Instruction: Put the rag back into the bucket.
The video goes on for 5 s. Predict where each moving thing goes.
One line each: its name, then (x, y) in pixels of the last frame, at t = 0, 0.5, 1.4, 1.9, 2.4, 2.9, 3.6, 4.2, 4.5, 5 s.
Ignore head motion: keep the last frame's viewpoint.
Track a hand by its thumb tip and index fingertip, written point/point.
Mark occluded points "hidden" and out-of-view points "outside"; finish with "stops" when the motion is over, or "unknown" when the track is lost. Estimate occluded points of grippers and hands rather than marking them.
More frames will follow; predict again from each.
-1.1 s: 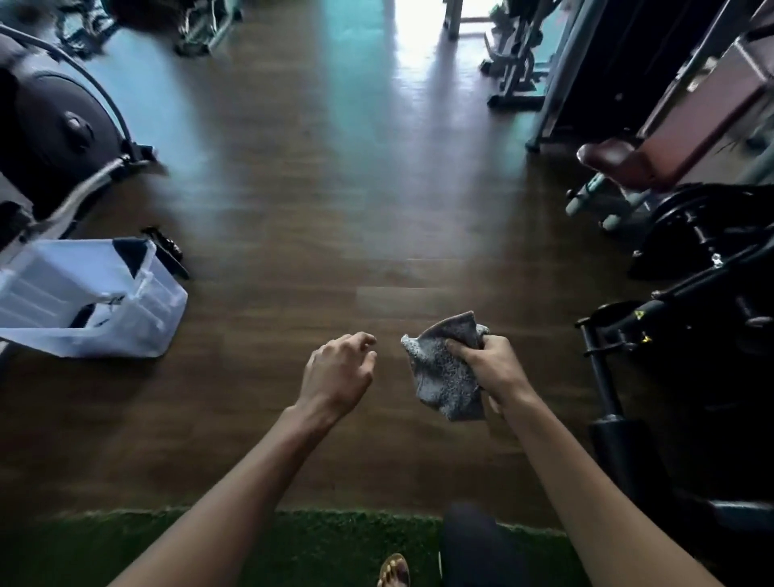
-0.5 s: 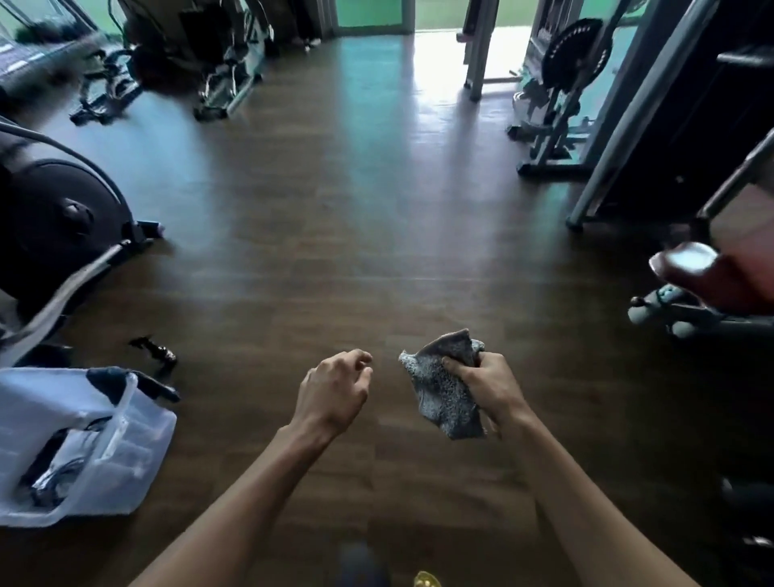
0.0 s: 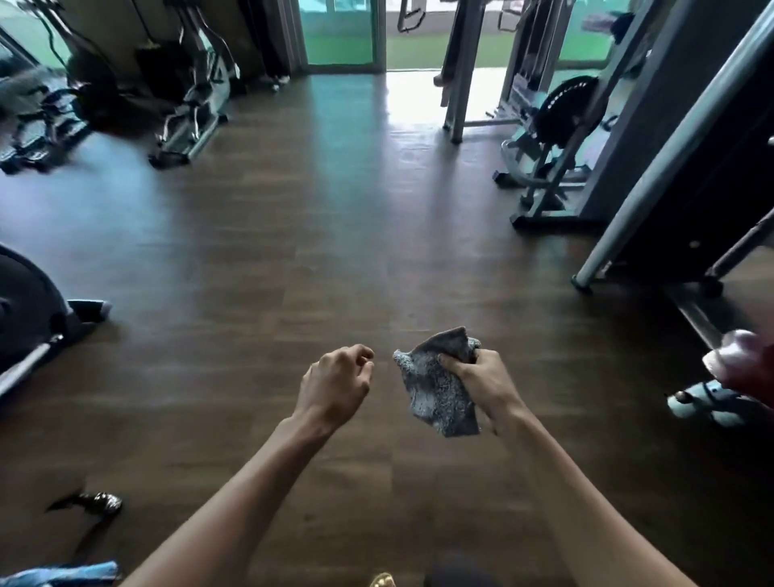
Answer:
gray cleaning rag: (439, 382) (403, 204) (361, 90) (355, 58) (344, 40) (345, 25) (352, 11) (389, 5) (412, 3) outside
left hand: (371, 362)/(373, 353) (360, 192)/(362, 192) (340, 80)/(341, 83) (337, 48)/(339, 51) (325, 32)/(327, 35) (328, 21)/(329, 23) (342, 5)/(343, 7) outside/(384, 1) outside outside
right hand: (436, 361)/(438, 365) (402, 193)/(404, 197) (361, 85)/(362, 86) (355, 53)/(356, 56) (343, 34)/(345, 41) (345, 21)/(346, 24) (353, 9)/(353, 10) (391, 2)/(391, 5) outside/(414, 5) outside

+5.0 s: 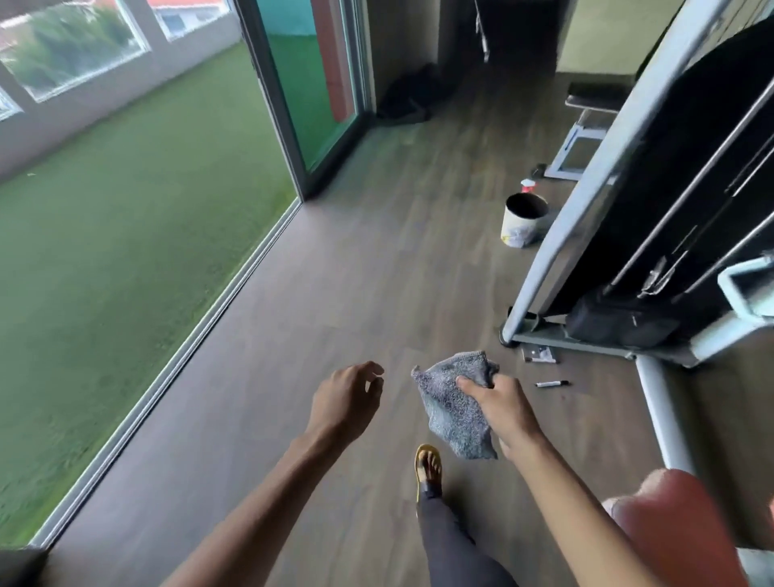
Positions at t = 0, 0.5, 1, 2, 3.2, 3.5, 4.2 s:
gray cleaning rag: (456, 403) (442, 200) (452, 128) (518, 119) (508, 206) (509, 200) (507, 207)
left hand: (376, 377)/(383, 370) (392, 181)/(397, 181) (423, 110)/(428, 115) (514, 105)/(515, 112) (506, 191)/(514, 194) stops
right hand: (454, 377)/(459, 386) (440, 184)/(446, 195) (457, 118)/(458, 125) (520, 122)/(519, 118) (512, 206)/(520, 209) (512, 199)/(519, 204) (500, 206)/(509, 207)

